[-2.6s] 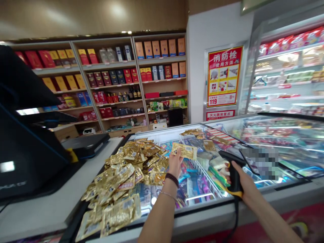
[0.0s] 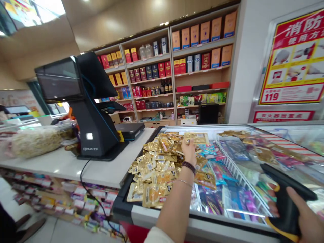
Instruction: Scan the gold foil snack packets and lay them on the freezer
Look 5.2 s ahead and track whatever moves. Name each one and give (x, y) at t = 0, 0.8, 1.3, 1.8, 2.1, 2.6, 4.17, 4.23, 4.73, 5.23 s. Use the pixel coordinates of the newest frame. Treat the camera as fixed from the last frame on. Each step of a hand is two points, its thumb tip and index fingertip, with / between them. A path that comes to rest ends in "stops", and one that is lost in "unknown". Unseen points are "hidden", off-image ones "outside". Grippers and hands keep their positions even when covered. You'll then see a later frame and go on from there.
black and yellow barcode scanner: hidden outside outside outside outside (290, 196) (285, 195) (287, 196) (304, 202) (322, 209)
gold foil snack packet: (259, 153) (259, 153) (268, 153) (254, 151) (244, 150) (238, 150) (233, 152) (229, 152) (173, 137) hidden
left hand: (193, 137)/(190, 135) (224, 137)/(222, 129) (279, 162)/(263, 151) unknown

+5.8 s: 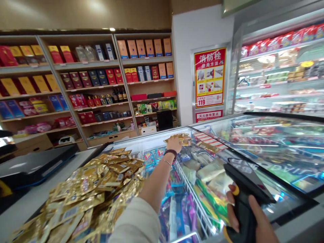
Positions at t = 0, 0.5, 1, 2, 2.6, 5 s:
black and yellow barcode scanner: (245, 199) hidden hidden (190, 210) (183, 210) (209, 209)
gold foil snack packet: hidden (191, 140) (197, 156) (170, 160) (169, 156) (101, 162)
left hand: (181, 142)/(179, 138) (190, 144)/(190, 143) (194, 158)/(198, 159) (155, 163)/(161, 157) (153, 158)/(161, 154) (104, 170)/(112, 170)

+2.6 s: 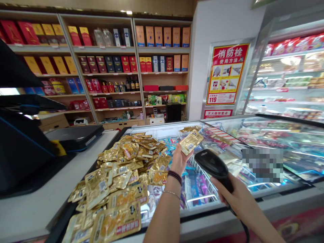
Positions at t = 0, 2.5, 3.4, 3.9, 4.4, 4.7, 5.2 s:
black and yellow barcode scanner: (217, 171) (230, 177) (260, 176) (260, 175) (254, 174) (247, 174) (221, 172)
gold foil snack packet: (191, 141) (135, 138) hidden hidden hidden hidden hidden
gold foil snack packet: hidden hidden (212, 151) (204, 147) (205, 150) (197, 145) (191, 143)
left hand: (177, 141)/(183, 138) (138, 145)/(143, 146) (219, 158)/(215, 150) (207, 149)/(202, 141) (204, 148)/(199, 150) (198, 145)/(196, 147) (186, 142)/(193, 146)
right hand: (208, 176)/(217, 186) (223, 167)/(223, 171) (261, 165)/(251, 170) (263, 167)/(252, 171) (255, 164)/(246, 169) (243, 163)/(234, 168) (212, 173)/(215, 187)

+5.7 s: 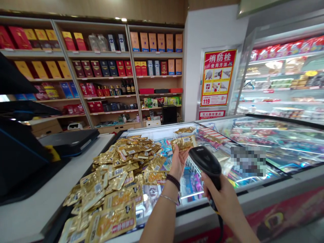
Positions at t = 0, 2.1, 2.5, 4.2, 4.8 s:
black and yellow barcode scanner: (209, 169) (222, 174) (243, 172) (233, 172) (191, 174)
gold foil snack packet: (184, 143) (125, 139) hidden hidden hidden
gold foil snack packet: (216, 137) (216, 137) (216, 137) hidden (177, 146)
left hand: (175, 142)/(186, 144) (129, 143)/(129, 138) (187, 133)/(189, 130) unknown
right hand: (200, 171)/(205, 184) (215, 162)/(216, 169) (241, 164)/(237, 168) (230, 162)/(225, 166) (185, 178)/(191, 185)

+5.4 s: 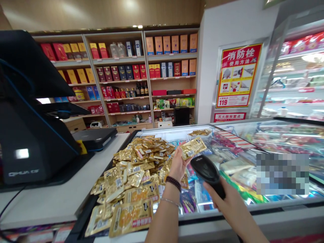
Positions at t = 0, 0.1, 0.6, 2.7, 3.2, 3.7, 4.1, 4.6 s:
black and yellow barcode scanner: (209, 175) (208, 175) (210, 176) (257, 177) (254, 177) (250, 177) (247, 177) (203, 184)
gold foil snack packet: hidden hidden hidden (198, 132) (198, 132) (210, 144) (203, 148) (186, 146)
left hand: (179, 144)/(183, 140) (179, 144)/(182, 140) (178, 144)/(181, 141) (193, 135)/(191, 130) (196, 134)/(191, 133) (207, 148)/(205, 144) (192, 142)/(193, 145) (174, 141)/(177, 141)
right hand: (203, 181)/(208, 187) (204, 180)/(209, 186) (204, 182)/(210, 190) (253, 170)/(246, 177) unknown

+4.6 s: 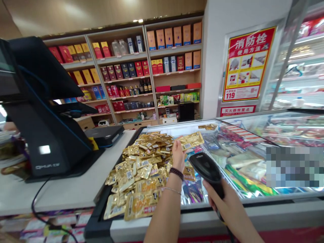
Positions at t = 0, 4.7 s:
black and yellow barcode scanner: (210, 175) (193, 168)
right hand: (201, 179)/(206, 187) (186, 170)/(189, 178)

